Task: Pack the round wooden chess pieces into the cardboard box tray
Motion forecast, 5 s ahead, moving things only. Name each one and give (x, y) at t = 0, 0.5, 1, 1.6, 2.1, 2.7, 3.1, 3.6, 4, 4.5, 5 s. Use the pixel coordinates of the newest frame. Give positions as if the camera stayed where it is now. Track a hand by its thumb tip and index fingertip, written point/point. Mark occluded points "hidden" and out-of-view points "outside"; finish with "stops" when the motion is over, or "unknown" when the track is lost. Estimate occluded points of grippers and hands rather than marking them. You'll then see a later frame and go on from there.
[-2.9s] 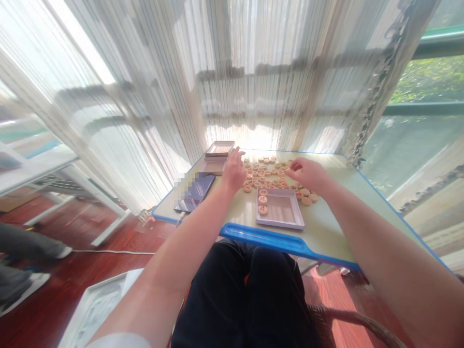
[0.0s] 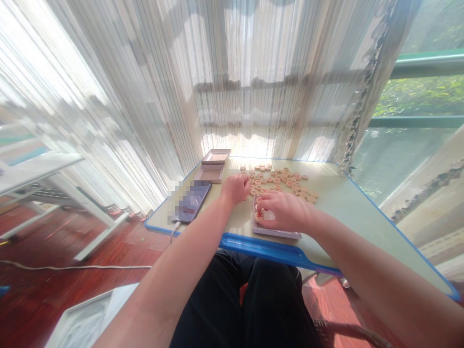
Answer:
round wooden chess piece: hidden hidden hidden hidden (253, 180) (265, 180) (265, 179) (268, 180) (251, 177) hidden hidden
left hand: (245, 181)/(246, 187) (241, 177)/(245, 181) (243, 179)/(247, 182) (255, 187)/(254, 186) (257, 179)/(255, 177) (268, 182)/(269, 179) (267, 179)/(266, 182) (270, 178)/(270, 183) (253, 175)/(255, 173) (243, 198)/(244, 191) (248, 213)/(247, 204)
right hand: (260, 218)/(261, 216) (261, 217)/(263, 217) (262, 216)/(263, 215) (269, 196)/(269, 199) (267, 192)/(260, 183) (269, 184)/(266, 178) (271, 183)/(265, 178) (270, 186)/(267, 176) (273, 189)/(271, 186) (281, 217)/(277, 212) (275, 224)/(272, 219)

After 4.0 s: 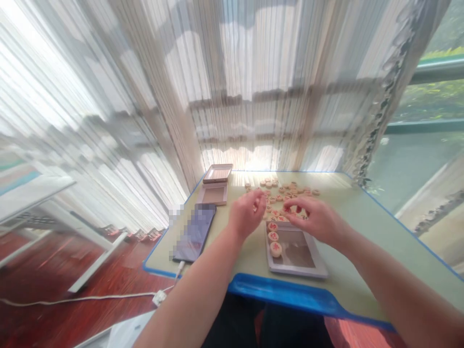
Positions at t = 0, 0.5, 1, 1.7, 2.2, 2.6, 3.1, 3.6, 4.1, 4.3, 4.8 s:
left hand: (263, 199)/(264, 195) (254, 226)/(254, 217) (262, 244)/(258, 230) (266, 244)/(266, 237) (269, 247)/(267, 240) stops
right hand: (288, 214)/(285, 210) (303, 252)/(297, 244) (296, 260)/(292, 252) (298, 259)/(293, 255) (293, 268)/(290, 260) (293, 274)/(288, 259) (293, 275)/(287, 258) (292, 275)/(283, 259) (290, 280)/(282, 263) stops

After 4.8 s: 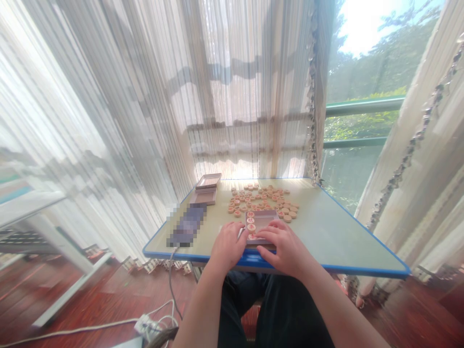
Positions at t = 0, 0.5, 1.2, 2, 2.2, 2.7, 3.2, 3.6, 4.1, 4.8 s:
left hand: (247, 230)/(246, 228) (247, 229)/(246, 227) (237, 232)/(244, 226) stops
right hand: (260, 247)/(254, 238) (271, 231)/(265, 226) (285, 219)/(281, 218) (294, 215)/(291, 214) (292, 215)/(292, 216) (290, 216)/(291, 217) (294, 211)/(291, 215) (299, 212)/(292, 208) (294, 215)/(291, 215) (289, 216)/(288, 215)

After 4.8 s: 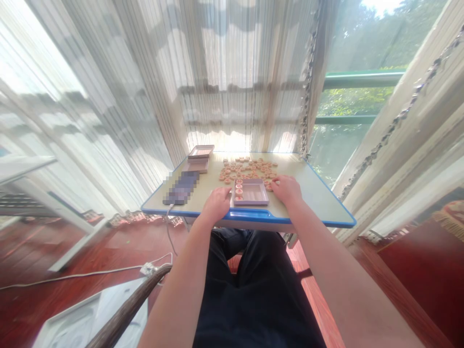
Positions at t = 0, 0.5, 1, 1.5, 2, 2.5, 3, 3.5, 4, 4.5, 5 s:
left hand: (227, 197)/(231, 189) (226, 198)/(231, 186) (229, 196)/(232, 189) (226, 198)/(232, 189) (221, 167)/(226, 163) (233, 164)/(238, 165) (233, 166)/(238, 166) (238, 162)/(238, 166) (224, 160)/(232, 159) (223, 161)/(227, 166) (230, 165)/(234, 171)
right hand: (274, 183)/(273, 183) (274, 182)/(275, 182) (286, 186)/(283, 176) (280, 189)/(281, 181) (275, 166)/(268, 164) (264, 170)/(262, 170) (253, 173)/(254, 170) (261, 166)/(264, 171) (257, 170)/(255, 173) stops

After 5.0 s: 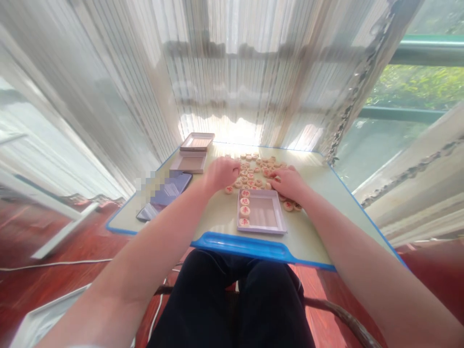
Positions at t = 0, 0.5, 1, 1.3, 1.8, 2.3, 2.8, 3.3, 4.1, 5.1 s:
shallow cardboard box tray: (260, 212) (260, 212) (260, 212) (260, 212) (263, 211) (264, 202) stops
round wooden chess piece: hidden hidden (270, 178) (261, 189) (263, 188) (263, 189) (261, 195) (261, 195) (251, 210) (251, 211)
left hand: (234, 169)/(239, 175) (237, 170)/(240, 176) (235, 180)/(231, 187) (236, 193)/(233, 198) (241, 190)/(234, 197) (243, 184)/(236, 192) stops
right hand: (271, 180)/(270, 177) (273, 181)/(259, 177) (268, 178)/(266, 175) (264, 194)/(257, 185) (263, 192)/(258, 189) (264, 190)/(261, 191) (266, 196)/(263, 198) (262, 197)/(262, 196) (254, 214)/(254, 214) (262, 207)/(256, 210)

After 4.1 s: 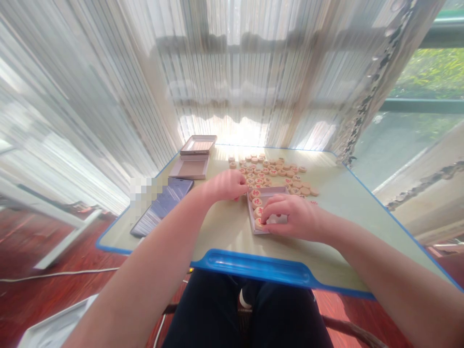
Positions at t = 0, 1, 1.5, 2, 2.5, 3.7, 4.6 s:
right hand: (265, 227)/(265, 227) (273, 217)/(266, 220) (274, 215)/(267, 218) (271, 210)/(261, 209) (268, 209)/(261, 206) (268, 200)/(257, 196) (278, 221)/(271, 231)

